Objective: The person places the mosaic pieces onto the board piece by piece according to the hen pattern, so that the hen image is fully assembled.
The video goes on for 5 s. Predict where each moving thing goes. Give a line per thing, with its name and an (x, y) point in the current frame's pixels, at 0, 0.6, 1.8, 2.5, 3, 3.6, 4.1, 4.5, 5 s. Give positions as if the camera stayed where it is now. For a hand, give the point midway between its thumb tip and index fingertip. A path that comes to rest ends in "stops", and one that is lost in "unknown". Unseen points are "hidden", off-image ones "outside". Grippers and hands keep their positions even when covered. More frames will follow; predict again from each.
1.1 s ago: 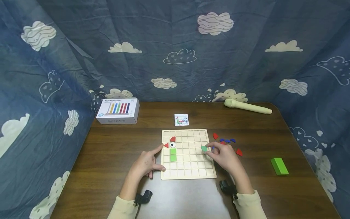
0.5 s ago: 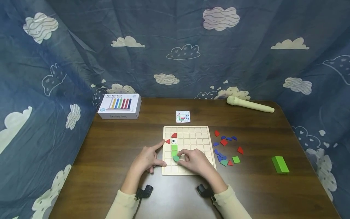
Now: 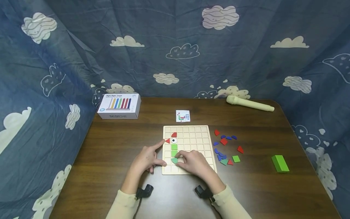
light green square tile: (236, 159) (236, 159) hidden (236, 160) (236, 157) (208, 153) (183, 160) stops
right hand: (180, 161) (180, 160) (232, 150) (241, 159) (242, 157) (213, 154) (189, 160) stops

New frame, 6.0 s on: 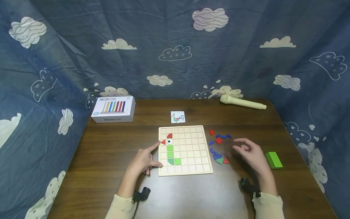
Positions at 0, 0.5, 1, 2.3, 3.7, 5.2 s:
red triangle tile: (226, 161) (225, 161) (225, 158) (178, 170) (177, 166) (178, 166)
right hand: (236, 144) (230, 160) (228, 157) (182, 168) (184, 162) (211, 132)

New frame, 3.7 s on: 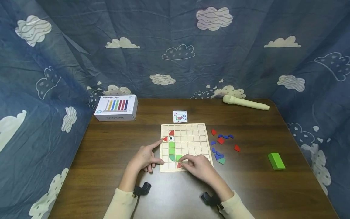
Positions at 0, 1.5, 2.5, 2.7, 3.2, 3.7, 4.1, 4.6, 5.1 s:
red quarter-circle tile: (214, 132) (209, 131) (179, 151) stops
red square tile: (221, 141) (221, 141) (221, 141) (221, 141) (221, 141) (221, 140) (221, 140) (221, 140) (205, 140)
right hand: (186, 162) (213, 132) (184, 150) (184, 150) (184, 150) (215, 136) (227, 140) (228, 141) (212, 141)

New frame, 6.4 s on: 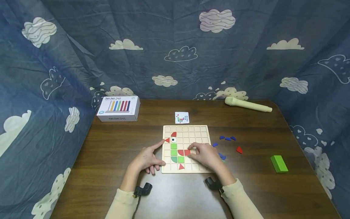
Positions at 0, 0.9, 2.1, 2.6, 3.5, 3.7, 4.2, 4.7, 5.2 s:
teal quarter-circle tile: (220, 161) (220, 161) (223, 158) (222, 158) (223, 159) (221, 159) (197, 157) (189, 159) (187, 159)
right hand: (193, 152) (230, 144) (226, 158) (225, 157) (226, 159) (224, 158) (202, 157) (193, 159) (192, 159)

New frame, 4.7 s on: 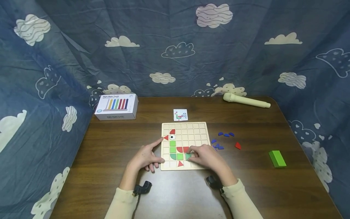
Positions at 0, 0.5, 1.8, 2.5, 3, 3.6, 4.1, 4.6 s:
red quarter-circle tile: (238, 146) (238, 146) hidden (239, 146) (238, 147) (226, 143) (203, 143) (194, 148)
right hand: (192, 156) (191, 156) (222, 142) (241, 144) (242, 146) (229, 143) (207, 143) (197, 148)

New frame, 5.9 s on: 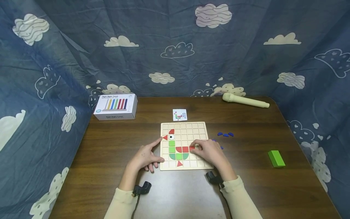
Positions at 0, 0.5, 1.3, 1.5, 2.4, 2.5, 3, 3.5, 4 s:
blue semicircle tile: hidden hidden (220, 147) (221, 146) (221, 144) (222, 145) (222, 145) (220, 142) (211, 140)
right hand: (195, 148) (213, 140) (225, 147) (226, 146) (226, 145) (225, 145) (226, 145) (224, 143) (214, 140)

